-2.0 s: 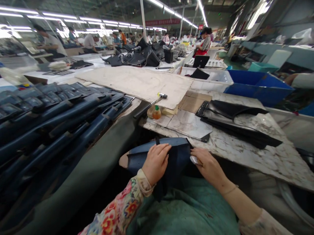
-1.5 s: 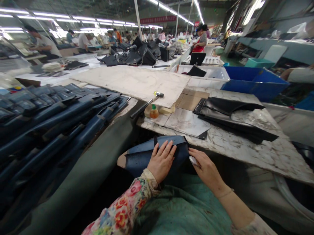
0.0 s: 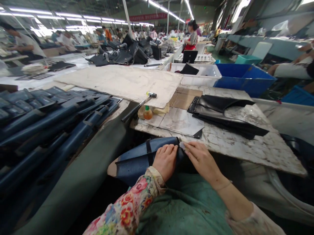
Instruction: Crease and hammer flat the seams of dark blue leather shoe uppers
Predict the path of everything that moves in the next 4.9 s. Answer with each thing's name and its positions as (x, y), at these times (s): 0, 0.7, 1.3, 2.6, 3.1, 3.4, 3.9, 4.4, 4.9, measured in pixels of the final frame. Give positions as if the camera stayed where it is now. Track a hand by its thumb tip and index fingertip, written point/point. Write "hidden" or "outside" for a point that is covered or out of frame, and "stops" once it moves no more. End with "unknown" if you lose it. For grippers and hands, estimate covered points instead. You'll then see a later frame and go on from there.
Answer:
dark blue leather shoe upper: (147, 160) (157, 161) (151, 167) (150, 161) (150, 164) (148, 169) (139, 175) (150, 164) (151, 168)
small gray creasing tool: (183, 146) (162, 153) (154, 156) (150, 154) (159, 153) (154, 156) (133, 162) (116, 166) (151, 156)
left hand: (175, 156)/(178, 147) (155, 161)/(159, 154) (148, 175)/(149, 161) (148, 166)/(151, 158) (144, 169)/(148, 160) (134, 171)/(139, 161) (128, 174)/(132, 163) (114, 177)/(117, 167) (120, 173)/(122, 167)
right hand: (187, 152)/(182, 145) (165, 158)/(159, 152) (158, 161)/(153, 156) (154, 158)/(150, 155) (165, 159)/(158, 152) (160, 160)/(153, 156) (138, 165)/(132, 164) (122, 170)/(116, 168) (161, 163)/(150, 158)

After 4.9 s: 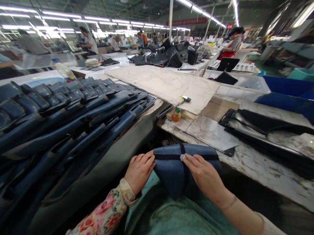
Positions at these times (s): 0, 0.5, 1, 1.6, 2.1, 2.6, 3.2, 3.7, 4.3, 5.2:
small hammer with black grip: (176, 106) (176, 105) (166, 129) (147, 176) (139, 178) (137, 178) (141, 174) (158, 171) (163, 168) (185, 105)
small gray creasing tool: (183, 157) (190, 166) (190, 166) (189, 169) (190, 167) (190, 168) (191, 167) (192, 169) (191, 168) (215, 152)
left hand: (154, 163)/(155, 158) (170, 115)/(168, 112) unknown
right hand: (193, 167)/(181, 159) (198, 176)/(189, 166) (196, 176)/(189, 166) (196, 178)/(189, 168) (197, 178)/(190, 168) (198, 178)/(190, 168) (199, 177)/(191, 168) (200, 178)/(191, 169) (199, 178)/(191, 168) (210, 151)/(214, 160)

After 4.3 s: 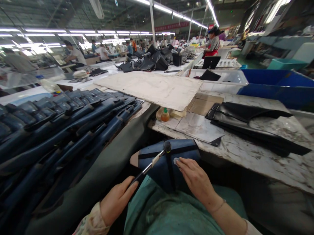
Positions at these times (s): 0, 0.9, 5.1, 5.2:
small hammer with black grip: (150, 166) (170, 105) hidden hidden
small gray creasing tool: (176, 161) (197, 144) hidden hidden
left hand: (138, 183)/(138, 190) (164, 114)/(162, 113) (95, 152)/(97, 142) (105, 156)/(106, 146)
right hand: (183, 169)/(175, 161) (192, 144)/(198, 151) unknown

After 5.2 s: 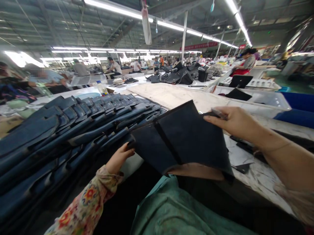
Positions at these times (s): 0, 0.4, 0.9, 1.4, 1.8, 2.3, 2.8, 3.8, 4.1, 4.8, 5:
dark blue leather shoe upper: (179, 140) (189, 159) (192, 173) (202, 177) (201, 179) (202, 180) (182, 164) (183, 166) stops
small gray creasing tool: hidden (222, 139) (234, 164) (225, 160) (229, 179) (224, 169) (227, 174) (224, 177) (235, 177) (231, 170) (230, 168)
left hand: (137, 149)/(137, 142) (158, 170)/(158, 160) (156, 156)/(156, 151) (201, 160)/(202, 150) (200, 166)/(205, 155) (201, 167)/(207, 160) (201, 170)/(210, 164) (209, 171)/(211, 169) (211, 172)/(217, 171) (223, 177)/(223, 170) (220, 177)/(222, 170)

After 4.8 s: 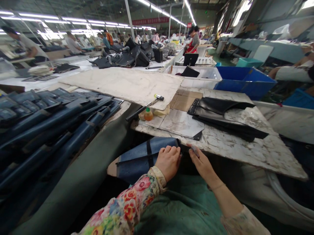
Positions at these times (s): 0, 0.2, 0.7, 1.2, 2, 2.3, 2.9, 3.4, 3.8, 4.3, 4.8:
dark blue leather shoe upper: (148, 159) (147, 160) (146, 161) (150, 162) (148, 167) (149, 165) (148, 161) (147, 166) (142, 170) (151, 162) (145, 166)
small gray creasing tool: (187, 147) (185, 146) (174, 151) (154, 156) (151, 159) (151, 159) (150, 155) (159, 155) (139, 161) (119, 166) (144, 158)
left hand: (181, 157)/(181, 150) (179, 158)/(180, 150) (169, 161)/(170, 153) (148, 166)/(153, 158) (144, 172)/(147, 162) (146, 168)/(149, 161) (148, 167)/(150, 160) (139, 170)/(144, 161) (133, 172)/(138, 163) (113, 177)/(119, 168) (115, 174)/(119, 168)

